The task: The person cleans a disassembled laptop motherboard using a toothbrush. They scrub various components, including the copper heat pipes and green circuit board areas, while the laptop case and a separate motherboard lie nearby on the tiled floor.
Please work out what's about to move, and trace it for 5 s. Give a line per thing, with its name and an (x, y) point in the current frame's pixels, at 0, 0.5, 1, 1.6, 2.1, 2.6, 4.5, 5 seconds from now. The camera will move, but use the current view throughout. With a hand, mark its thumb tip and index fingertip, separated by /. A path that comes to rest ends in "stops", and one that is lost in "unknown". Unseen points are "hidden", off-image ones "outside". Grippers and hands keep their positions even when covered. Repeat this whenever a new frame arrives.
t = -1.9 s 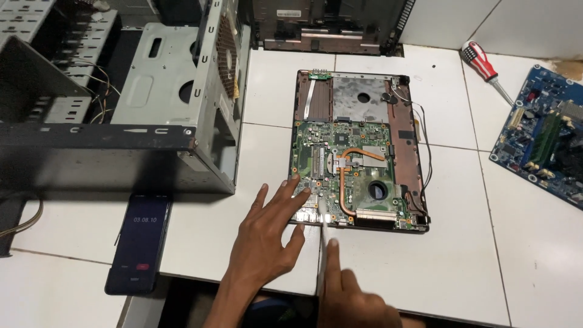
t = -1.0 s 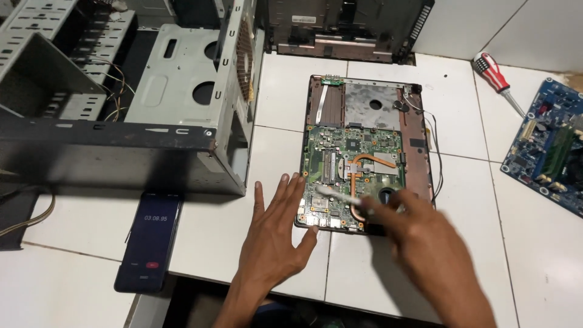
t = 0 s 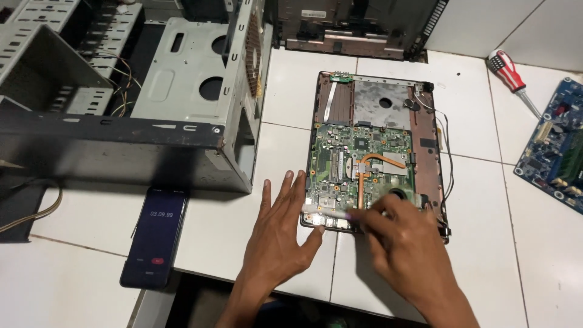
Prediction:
white and purple toothbrush: (343, 215) (367, 244) (372, 248) (423, 254) (440, 251) (462, 253) (462, 252) (458, 260)
open laptop base with green motherboard: (375, 154) (375, 154) (375, 154) (375, 154) (375, 154) (375, 154) (398, 183) (406, 193)
left hand: (320, 226)/(303, 172) (316, 230)/(328, 189) (315, 229)/(330, 189) (318, 227)/(332, 189) (320, 227)/(334, 188) (319, 227)/(333, 189) (393, 296)/(389, 260) (342, 229)/(344, 200)
right hand: (370, 232)/(350, 214) (401, 282)/(383, 242) (397, 270)/(385, 248) (446, 265)/(440, 251) (453, 258)/(456, 246) (485, 267)/(475, 248) (476, 266)/(478, 241) (444, 293)/(472, 255)

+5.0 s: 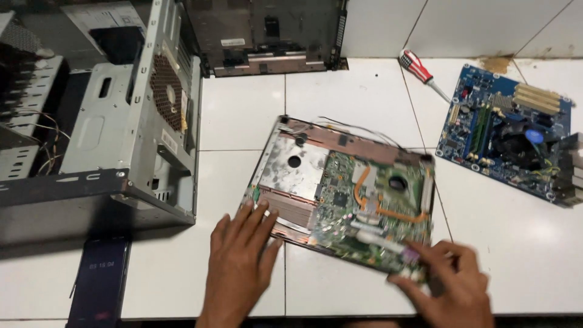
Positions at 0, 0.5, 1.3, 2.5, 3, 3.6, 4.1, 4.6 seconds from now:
white and purple toothbrush: (399, 249) (392, 254) (376, 260) (342, 255) (343, 244) (363, 216) (348, 230) (352, 226)
open laptop base with green motherboard: (341, 195) (336, 187) (333, 186) stops
left hand: (282, 242)/(279, 214) (317, 266)/(310, 232) (334, 259)/(323, 222) (308, 250)/(311, 210) (309, 250)/(312, 211) (311, 251)/(314, 212) stops
right hand: (392, 283)/(409, 241) (406, 293)/(402, 253) (395, 306)/(388, 258) (351, 271)/(348, 241) (352, 276)/(345, 246) (382, 259)/(367, 225) (377, 264)/(360, 231) (374, 265)/(356, 231)

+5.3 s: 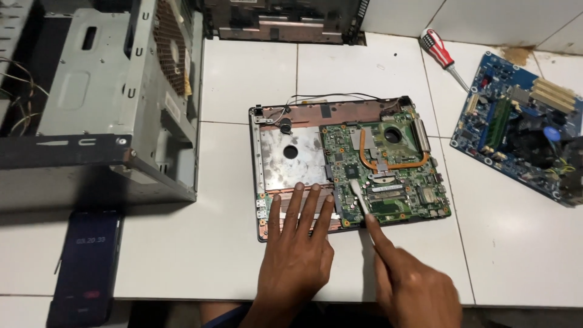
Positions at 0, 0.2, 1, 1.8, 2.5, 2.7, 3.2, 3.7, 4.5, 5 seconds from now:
white and purple toothbrush: (366, 211) (370, 211) (384, 236) (413, 232) (448, 236) (458, 235) (429, 228) (427, 203) (415, 184) (404, 185)
right hand: (381, 259)/(371, 218) (384, 259)/(375, 218) (398, 283)/(384, 242) (429, 250)/(421, 232) (465, 250)/(456, 234) (477, 246)/(470, 231) (448, 262)/(437, 227) (446, 241)/(438, 209) (423, 184)/(433, 180) (402, 187)/(425, 179)

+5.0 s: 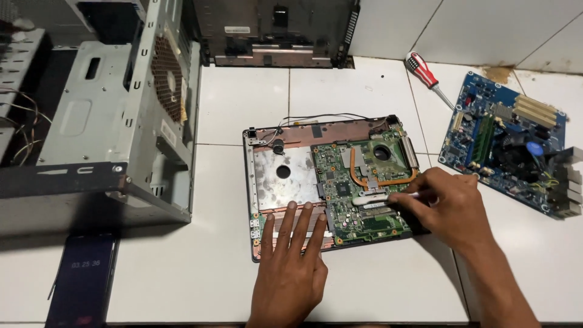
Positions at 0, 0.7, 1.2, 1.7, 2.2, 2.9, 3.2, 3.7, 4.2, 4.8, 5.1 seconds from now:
white and purple toothbrush: (394, 200) (367, 185) (338, 219) (335, 218) (347, 185) (329, 169) (353, 192) (367, 231) (338, 232) (280, 246) (273, 247)
left hand: (317, 255)/(324, 217) (317, 256)/(322, 216) (317, 257)/(322, 216) (318, 256)/(322, 216) (318, 258)/(321, 217) (316, 257)/(321, 218) (317, 258)/(320, 217) (317, 257)/(321, 218) (263, 256)/(246, 216) (261, 256)/(244, 216) (251, 256)/(244, 215)
right hand: (392, 203)/(414, 194) (368, 198)/(395, 196) (343, 248)/(343, 237) (343, 265)/(339, 225) (346, 217)/(344, 187) (336, 202)/(330, 176) (357, 233)/(351, 198) (386, 273)/(377, 241) (354, 275)/(344, 243) (300, 287)/(288, 254) (285, 289)/(281, 254)

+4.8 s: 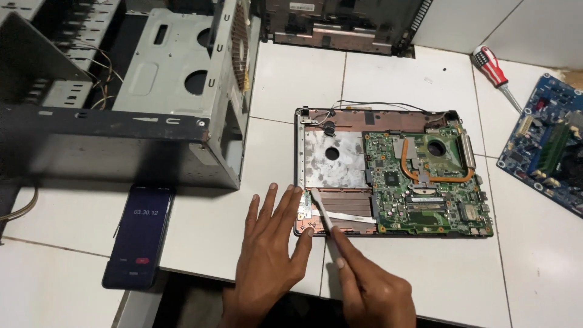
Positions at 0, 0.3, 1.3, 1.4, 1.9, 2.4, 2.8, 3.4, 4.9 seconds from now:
white and purple toothbrush: (328, 224) (320, 224) (322, 255) (351, 255) (373, 240) (348, 226) (357, 219) (410, 237) (508, 254)
left hand: (310, 230)/(299, 189) (301, 228)/(299, 188) (290, 223)/(294, 194) (295, 225)/(294, 190) (287, 226)/(305, 195) (285, 226)/(306, 196) (285, 226)/(306, 195) (288, 224)/(306, 195) (321, 229)/(306, 196)
right hand: (344, 266)/(336, 233) (328, 265)/(328, 232) (342, 296)/(335, 255) (384, 292)/(363, 254) (408, 270)/(385, 237) (383, 242)/(358, 225) (390, 236)/(365, 220) (454, 261)/(426, 236) (527, 273)/(520, 255)

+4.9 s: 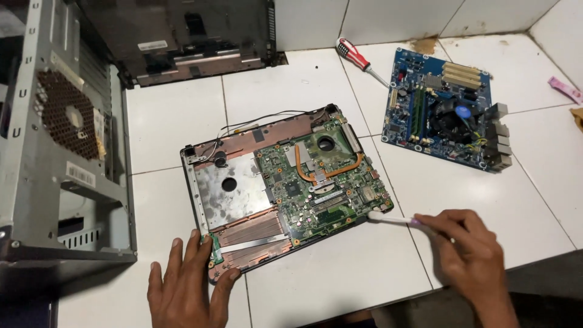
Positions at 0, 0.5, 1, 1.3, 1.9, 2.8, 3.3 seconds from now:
white and purple toothbrush: (408, 221) (401, 219) (366, 237) (360, 232) (370, 250) (359, 269) (353, 253)
open laptop base with green motherboard: (284, 191) (286, 176) (283, 175) (284, 176) (285, 177) (281, 208) (280, 207)
left hand: (233, 268)/(209, 240) (284, 244)/(274, 210) (290, 246)/(284, 212) (287, 251)/(292, 211) (274, 250)/(290, 221) (325, 273)/(307, 232) (322, 272)/(298, 231)
right hand: (427, 233)/(416, 219) (422, 232)/(407, 219) (382, 276)/(390, 254) (361, 272)/(367, 235) (385, 280)/(376, 252) (374, 313)/(366, 281) (369, 292)/(361, 263)

